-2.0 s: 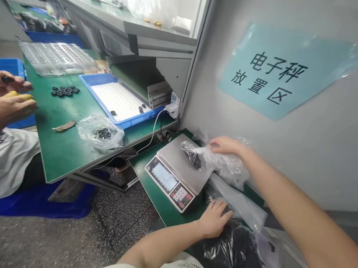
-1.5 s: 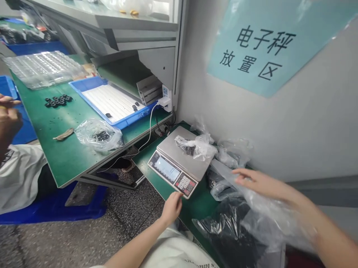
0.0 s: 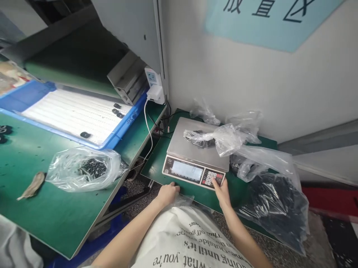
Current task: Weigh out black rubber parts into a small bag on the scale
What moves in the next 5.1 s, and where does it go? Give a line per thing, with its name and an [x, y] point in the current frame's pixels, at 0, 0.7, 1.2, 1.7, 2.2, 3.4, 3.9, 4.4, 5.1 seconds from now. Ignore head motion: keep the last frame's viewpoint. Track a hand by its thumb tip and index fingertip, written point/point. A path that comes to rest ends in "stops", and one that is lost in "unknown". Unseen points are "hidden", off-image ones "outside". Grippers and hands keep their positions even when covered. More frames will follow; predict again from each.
crumpled clear plastic bag: [183, 201] [181, 201] [182, 201] [183, 202] [183, 200] hidden [248, 227] [245, 225] [238, 225]
left hand: [172, 193]/[177, 193] [171, 192]/[177, 192] [171, 192]/[176, 192] [170, 192]/[176, 192] [169, 192]/[176, 192] [231, 214]/[226, 214] [242, 217]/[238, 217] [236, 215]/[233, 215] [229, 217]/[227, 217]
right hand: [212, 177]/[217, 174] [211, 174]/[220, 171] [209, 179]/[220, 173] [207, 182]/[221, 173] [220, 176]/[220, 170] [242, 160]/[243, 162] [238, 152]/[239, 156] [252, 150]/[250, 153] [250, 156]/[249, 158]

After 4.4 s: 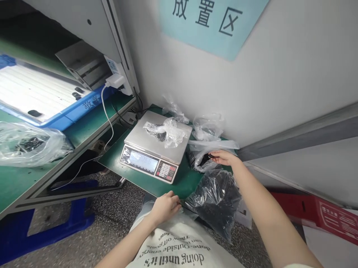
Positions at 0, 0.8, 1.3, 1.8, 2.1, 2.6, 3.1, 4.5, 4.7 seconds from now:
crumpled clear plastic bag: [185, 214] [179, 213] [176, 212] [173, 209] [175, 209] [175, 209] [175, 208] [173, 205] [173, 205]
left hand: [178, 205]/[178, 205] [172, 206]/[172, 206] [169, 205]/[169, 205] [168, 203]/[167, 201] [169, 202]/[168, 201] [169, 202]/[168, 201] [168, 202]/[167, 201] [164, 201]/[164, 200] [165, 200]/[164, 199]
right hand: [210, 148]/[209, 151] [208, 154]/[207, 156] [202, 159]/[200, 157] [175, 147]/[173, 147] [183, 146]/[182, 145] [195, 158]/[198, 156] [200, 153]/[201, 154] [180, 141]/[178, 142] [177, 141]/[175, 138]

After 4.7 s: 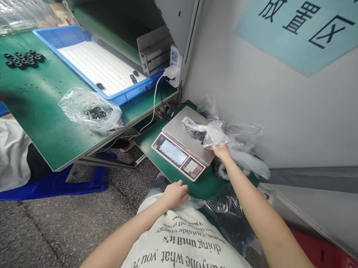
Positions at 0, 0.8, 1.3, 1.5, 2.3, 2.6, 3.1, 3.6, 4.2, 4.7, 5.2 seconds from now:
flat stack of empty plastic bags: [251, 162] [251, 162] [251, 162] [251, 162] [251, 162] [251, 162] [251, 162] [251, 162] [251, 162] [261, 151] [253, 132]
crumpled clear plastic bag: [194, 203] [194, 203] [194, 203] [194, 202] [193, 202] [192, 200] [189, 197] [194, 198] [202, 196] [200, 189] [200, 189]
left hand: [187, 195]/[185, 194] [188, 195]/[186, 193] [188, 195]/[186, 193] [188, 195]/[186, 193] [187, 193]/[185, 192] [185, 191]/[185, 190] [183, 186]/[182, 186] [191, 187]/[192, 185] [206, 199]/[215, 186] [241, 148]/[241, 147] [244, 130]/[249, 125]
right hand: [210, 143]/[207, 139] [212, 147]/[208, 145] [211, 146]/[209, 141] [213, 146]/[210, 142] [200, 144]/[207, 140] [209, 144]/[210, 140] [217, 146]/[215, 146] unknown

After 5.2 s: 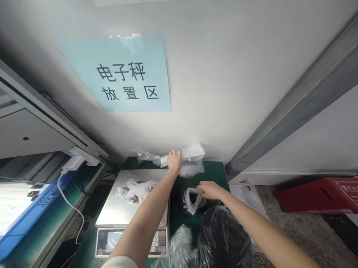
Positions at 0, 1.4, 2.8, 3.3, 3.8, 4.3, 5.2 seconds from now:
small clear bag of black parts: [137, 191] outside outside [189, 254] [197, 227] [200, 187] [197, 191]
open clear bag of black rubber parts: [191, 199] [130, 200] [137, 191] stops
large clear bag full of black parts: [224, 240] [224, 240] [224, 252] [221, 262] outside outside hidden
crumpled clear plastic bag: [179, 247] [179, 247] [179, 247] [179, 247] [179, 247] [179, 247] [181, 254]
left hand: [178, 157]/[180, 149] outside outside outside [181, 267]/[186, 255] [200, 198]/[192, 174] outside/[194, 267]
right hand: [204, 193]/[197, 192] [133, 189]/[133, 182] [210, 218]/[216, 203] [209, 219]/[216, 212] [214, 221]/[220, 214] [218, 220]/[223, 217] unknown

